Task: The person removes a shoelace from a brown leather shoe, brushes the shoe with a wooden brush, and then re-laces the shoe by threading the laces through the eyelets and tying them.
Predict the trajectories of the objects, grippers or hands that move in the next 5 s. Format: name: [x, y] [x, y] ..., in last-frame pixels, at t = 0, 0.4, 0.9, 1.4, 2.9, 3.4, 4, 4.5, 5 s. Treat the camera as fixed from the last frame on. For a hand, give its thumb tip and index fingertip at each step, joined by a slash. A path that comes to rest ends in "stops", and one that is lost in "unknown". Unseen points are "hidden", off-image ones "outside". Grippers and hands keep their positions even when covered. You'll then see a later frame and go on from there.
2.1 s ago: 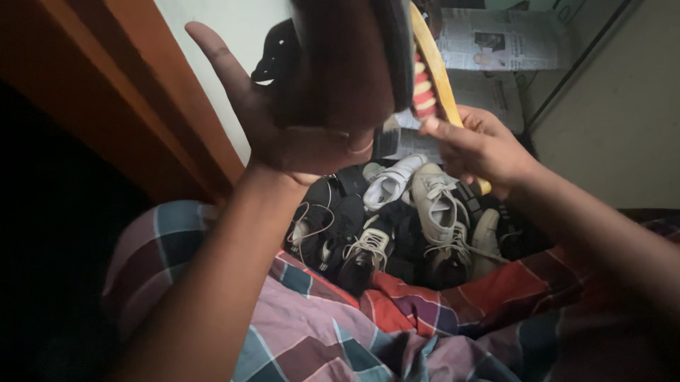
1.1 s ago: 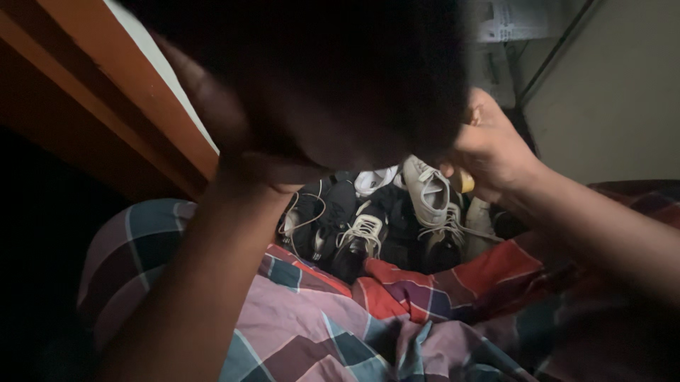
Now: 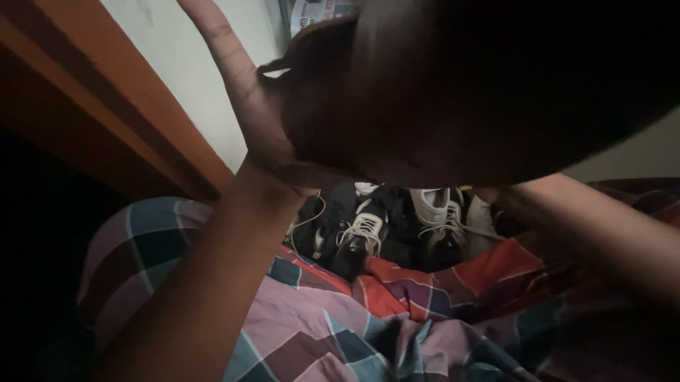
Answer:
brown leather shoe: [457, 85] [439, 75] [365, 51] [313, 55] [328, 137] [327, 141] [315, 114] [320, 122] [363, 105]
wooden shoe brush: [465, 188] [472, 175] [458, 57] [376, 52] [418, 76] [401, 92] [404, 54] [396, 66] [450, 72]
left hand: [209, 18]/[327, 67] [197, 17]/[346, 55] [181, 34]/[323, 6] [213, 35]/[315, 10] [354, 91]/[363, 102] [392, 147]/[396, 122] [401, 179]/[373, 130] [392, 161]/[355, 152] [282, 60]/[366, 77]
right hand: [436, 129]/[433, 128] [433, 126]/[429, 127] [435, 81]/[425, 87] [414, 91]/[418, 110] [423, 116]/[450, 112] [412, 118]/[439, 139] [415, 99]/[422, 111] [415, 92]/[426, 107] [409, 99]/[419, 110]

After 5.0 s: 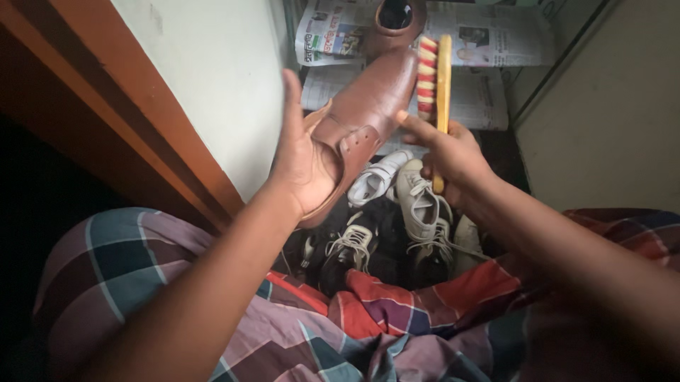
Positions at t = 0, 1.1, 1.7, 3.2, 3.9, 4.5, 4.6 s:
brown leather shoe: [356, 122] [451, 110] [479, 105] [308, 111] [304, 114] [326, 199] [327, 198]
wooden shoe brush: [437, 98] [531, 65] [527, 101] [378, 245] stops
brown shoelace: [296, 224] [296, 224] [296, 224] [296, 224] [298, 207] [392, 102] [395, 106]
left hand: [279, 74]/[361, 95] [410, 184]/[400, 152] [342, 112]/[326, 57] [328, 140]/[300, 122] [320, 113]/[296, 99] [322, 231]/[315, 226] [319, 242]/[314, 233]
right hand: [401, 119]/[412, 129] [500, 48]/[451, 64] [549, 33]/[491, 62] [339, 208]/[345, 207] [347, 203]/[344, 201] [408, 106]/[410, 106] [404, 111]/[405, 107]

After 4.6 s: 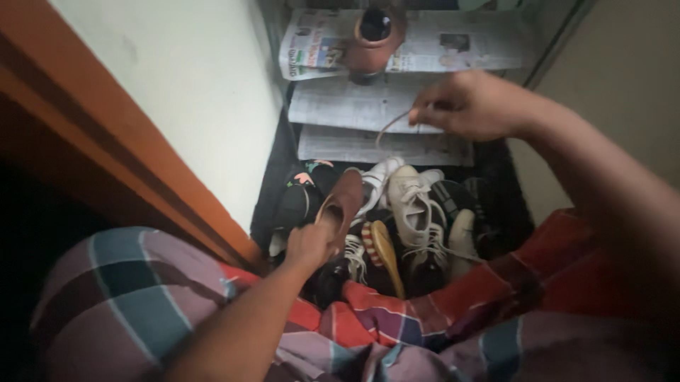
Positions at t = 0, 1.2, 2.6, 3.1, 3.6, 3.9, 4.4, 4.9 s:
brown leather shoe: [341, 205] [357, 209] stops
brown shoelace: [402, 117] [376, 140] [533, 79] [382, 53] [486, 72] [371, 115] [391, 119] [420, 71]
left hand: [334, 248]/[328, 239] [360, 128]/[354, 136] [304, 91]/[307, 87] [273, 69]/[280, 79] [317, 95]/[325, 91] [349, 102]/[343, 110] [390, 114]/[388, 109] [335, 81]/[338, 105]
right hand: [413, 119]/[414, 115] [414, 172]/[405, 141] [529, 52]/[527, 36] [526, 52]/[517, 55] [501, 105]/[498, 70] [405, 113]/[395, 121] [395, 136]/[397, 139] [500, 61]/[498, 66]

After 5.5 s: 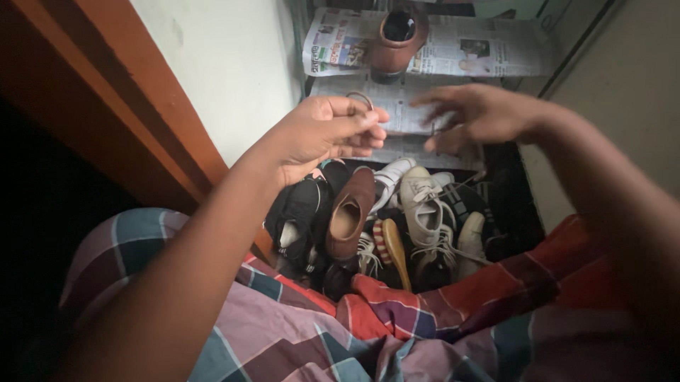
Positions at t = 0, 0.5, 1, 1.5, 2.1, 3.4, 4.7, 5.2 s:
brown leather shoe: [350, 210] [350, 210] [350, 210] [350, 210] [350, 210] [350, 210] [352, 202] [376, 104]
brown shoelace: [363, 99] [467, 156] [413, 53] [417, 78] [379, 76] [395, 92] [449, 133] [454, 126]
left hand: [372, 118]/[385, 122] [351, 119]/[360, 127] [197, 37]/[211, 44] [183, 11]/[196, 23] [277, 44]/[288, 56] [364, 81]/[375, 87] [321, 184]/[342, 192] [312, 73]/[365, 89]
right hand: [431, 145]/[414, 103] [422, 119]/[414, 128] [612, 81]/[616, 99] [618, 82]/[617, 98] outside/[534, 14] [399, 106]/[390, 110] [453, 82]/[452, 81] [441, 79]/[439, 74]

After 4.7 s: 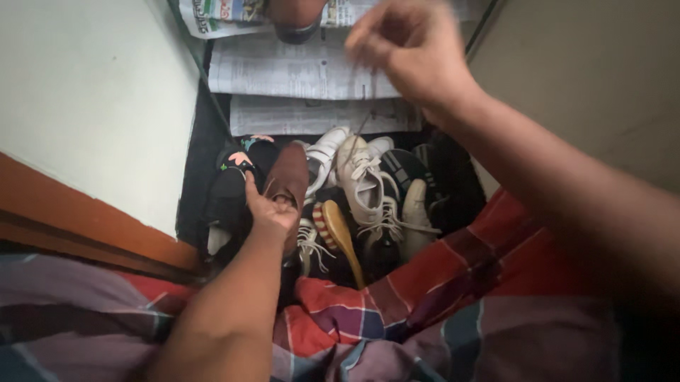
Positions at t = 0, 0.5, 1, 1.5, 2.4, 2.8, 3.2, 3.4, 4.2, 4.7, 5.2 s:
brown leather shoe: [287, 186] [270, 77] [248, 49] [243, 53] [231, 48] [231, 52] [236, 59] [231, 55] [236, 64] [248, 84] [285, 132]
brown shoelace: [367, 106] [369, 99] [376, 142] [352, 142] [349, 164] [349, 165] [339, 163] [338, 153] [341, 153] [375, 130] [397, 151]
left hand: [247, 172]/[277, 175] [174, 43]/[264, 56] outside/[261, 4] [131, 22]/[279, 30] outside [10, 4]/outside [72, 29]/[251, 10] [25, 9]/[259, 3] [63, 9]/[250, 9] [143, 35]/[228, 18] [220, 77]/[298, 81]
right hand: [363, 41]/[361, 39] [342, 39]/[341, 32] [302, 56]/[299, 40] [302, 79]/[295, 68] [300, 92]/[310, 99] [301, 98]/[310, 105] [302, 104]/[309, 111] [299, 106]/[300, 105] [302, 108]/[302, 108] [333, 64]/[330, 54] [330, 96]/[322, 82]

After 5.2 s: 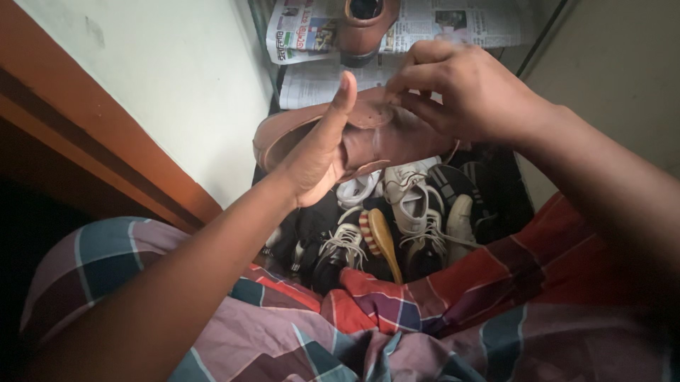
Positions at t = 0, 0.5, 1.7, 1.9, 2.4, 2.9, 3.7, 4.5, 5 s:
brown leather shoe: [361, 133] [360, 140] [364, 134] [359, 121] [360, 110] [353, 97] [322, 72] [342, 90] [335, 82]
brown shoelace: [453, 152] [449, 157] [424, 159] [417, 143] [387, 86] [369, 86] [338, 98] [377, 52] [363, 82]
left hand: [334, 84]/[370, 96] [344, 95]/[367, 103] [324, 76]/[396, 100] [287, 47]/[401, 85] [304, 63]/[394, 89] [251, 43]/[380, 68] [206, 38]/[337, 27] [244, 41]/[367, 58] [239, 52]/[358, 42]
right hand: [400, 105]/[395, 94] [398, 118]/[391, 105] [386, 114]/[388, 96] [388, 91]/[402, 91] [376, 110]/[371, 111] [385, 125]/[387, 127] [396, 174]/[389, 173] [398, 72]/[390, 75] [453, 98]/[437, 93]

